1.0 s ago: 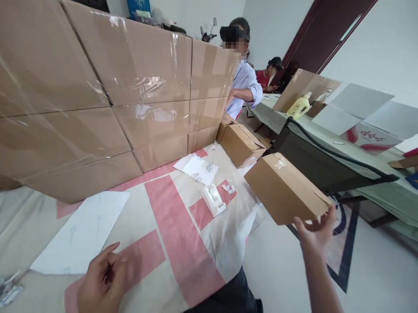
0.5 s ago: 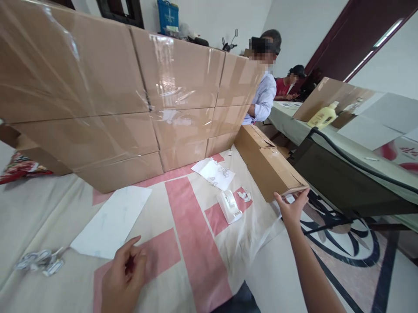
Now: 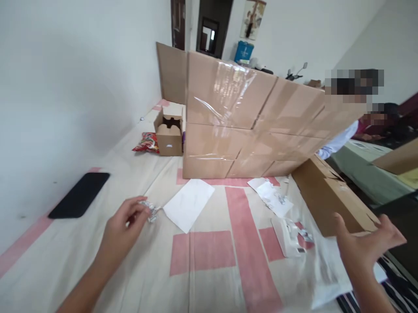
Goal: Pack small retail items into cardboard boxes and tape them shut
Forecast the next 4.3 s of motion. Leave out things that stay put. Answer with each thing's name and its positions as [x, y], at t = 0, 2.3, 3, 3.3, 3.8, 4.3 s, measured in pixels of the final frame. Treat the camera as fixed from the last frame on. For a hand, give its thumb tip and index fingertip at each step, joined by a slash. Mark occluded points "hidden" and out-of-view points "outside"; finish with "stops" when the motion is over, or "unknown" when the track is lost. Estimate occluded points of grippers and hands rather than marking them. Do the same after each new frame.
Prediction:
cardboard box with black print: [170, 134] [291, 270] [267, 273] [277, 276] [269, 270] [269, 279]
red snack packet: [147, 143] [244, 233] [262, 243] [268, 248] [274, 266] [260, 267]
left hand: [151, 209]/[146, 200] [244, 252]/[223, 238] [255, 257]/[253, 241] [257, 258]/[259, 237] [261, 282]/[262, 263] [245, 282]/[253, 266]
right hand: [329, 213]/[380, 209] [328, 272]/[329, 260] [293, 254]/[286, 254] [311, 308]/[324, 308] outside [318, 307]/[322, 312]

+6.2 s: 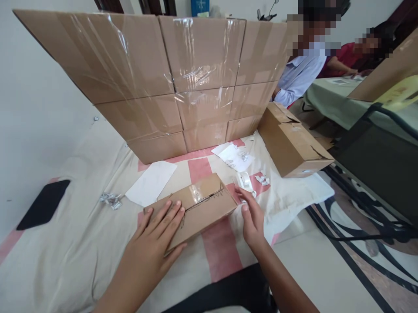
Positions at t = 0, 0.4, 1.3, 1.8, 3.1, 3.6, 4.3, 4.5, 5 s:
right hand: [244, 203]/[240, 188] [247, 188]/[249, 180] [252, 183]/[254, 194] [252, 185]/[253, 194] [248, 189]/[252, 193] [250, 187]/[252, 192] [248, 189]/[261, 203] [247, 192]/[259, 203] [248, 193]/[258, 205]

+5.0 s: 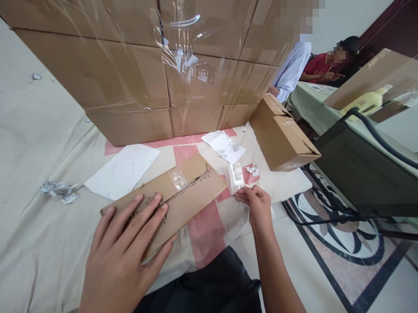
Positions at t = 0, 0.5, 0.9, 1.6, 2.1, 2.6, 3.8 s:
cardboard box with black print: [171, 202] [171, 202] [172, 199] [184, 218] [184, 218] [188, 217] [180, 201]
left hand: [166, 232]/[169, 207] [167, 233]/[168, 205] [166, 233]/[168, 205] [146, 241]/[158, 226] [240, 263]/[252, 268] [168, 276]/[174, 294] [128, 216]/[109, 219]
right hand: [243, 185]/[251, 198] [244, 190]/[250, 202] [244, 192]/[248, 203] [242, 219]/[249, 231] [241, 274]/[251, 296] [218, 268]/[238, 196] [202, 224]/[208, 194]

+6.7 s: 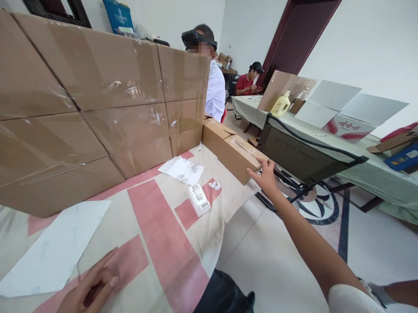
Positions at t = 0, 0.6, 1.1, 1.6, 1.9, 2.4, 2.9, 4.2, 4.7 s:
cardboard box with torn flap edges: hidden outside outside outside hidden [79, 261] outside [109, 269] [114, 268]
purple tissue pack: hidden outside outside outside hidden hidden hidden [115, 256] [124, 256]
left hand: [117, 279]/[117, 251] [39, 281]/[55, 294] unknown
right hand: [248, 170]/[256, 160] [172, 186]/[167, 172] outside outside unknown

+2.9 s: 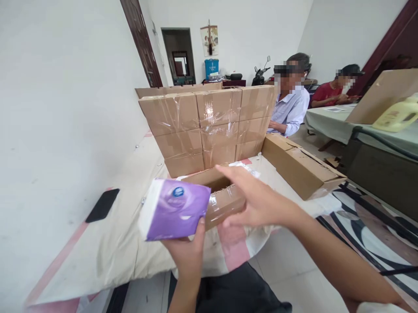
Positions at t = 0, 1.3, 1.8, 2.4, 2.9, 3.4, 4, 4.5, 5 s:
cardboard box with torn flap edges: [221, 196] [210, 197] [211, 199] [207, 197] [205, 199] [205, 198] [206, 199] [200, 200] [200, 200]
purple tissue pack: [176, 210] [208, 198] [207, 205] [207, 199] hidden hidden hidden hidden hidden
left hand: [203, 215]/[165, 212] [202, 225]/[212, 222] [200, 227]/[209, 226] [194, 218]/[199, 213] [182, 212]/[189, 208] [182, 210]/[191, 200] [180, 211]/[179, 196] [251, 224]/[257, 220] [258, 205]/[254, 185]
right hand: [222, 219]/[215, 168] [220, 204]/[202, 189] [211, 203]/[203, 203] [246, 183]/[228, 189] [231, 188]/[223, 183] [229, 187]/[222, 190] [264, 197]/[260, 195] [263, 195]/[260, 199] [254, 195]/[264, 200]

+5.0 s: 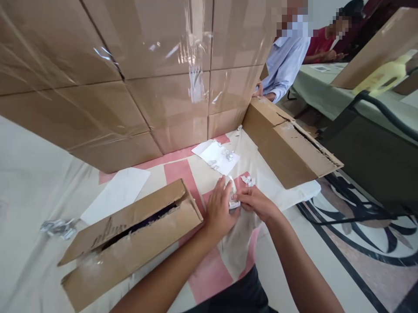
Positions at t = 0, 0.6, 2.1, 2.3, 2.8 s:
white tape dispenser: [231, 193] [230, 194] [230, 197] [226, 200] [226, 200]
left hand: [235, 204]/[231, 181] [238, 202]/[227, 180] [236, 205]/[228, 182] [230, 219]/[237, 204] [199, 277]/[206, 280]
right hand: [231, 197]/[243, 203] [232, 199]/[249, 208] [235, 213]/[243, 222] [238, 228]/[243, 235] [201, 268]/[202, 273]

